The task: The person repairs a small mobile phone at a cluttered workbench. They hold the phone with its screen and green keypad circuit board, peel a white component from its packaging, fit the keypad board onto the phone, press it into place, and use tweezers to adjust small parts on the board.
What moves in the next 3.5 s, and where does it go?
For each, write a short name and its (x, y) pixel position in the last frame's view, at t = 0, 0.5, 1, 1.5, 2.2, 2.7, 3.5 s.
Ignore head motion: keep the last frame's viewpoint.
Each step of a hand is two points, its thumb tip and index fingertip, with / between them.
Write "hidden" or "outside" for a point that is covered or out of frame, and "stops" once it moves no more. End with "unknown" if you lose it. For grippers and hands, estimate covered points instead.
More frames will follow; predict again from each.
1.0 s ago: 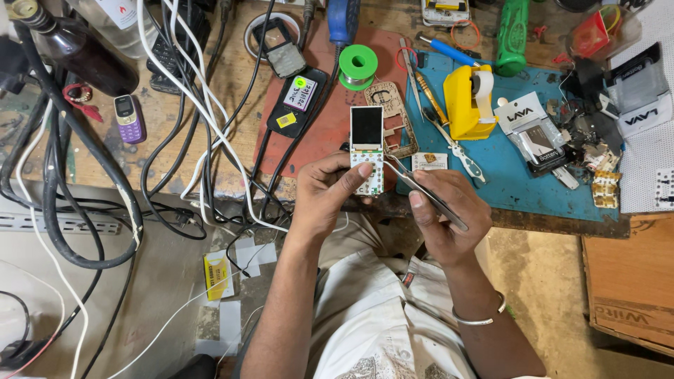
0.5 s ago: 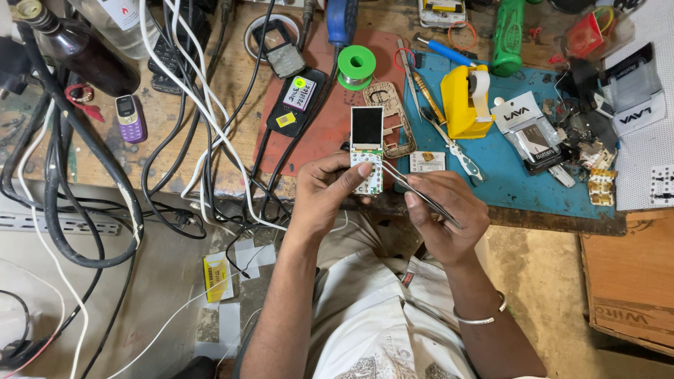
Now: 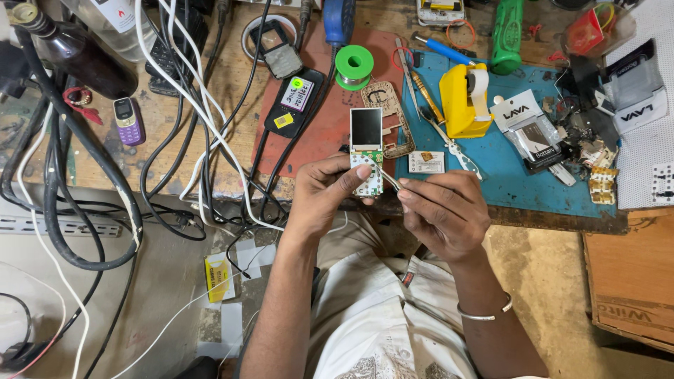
curved metal tweezers: (402, 189) (401, 189) (404, 191) (466, 164) stops
right hand: (402, 199)/(403, 193) (397, 205)/(397, 197) (407, 205)/(408, 199) (454, 159)/(466, 145) (450, 156)/(459, 147) stops

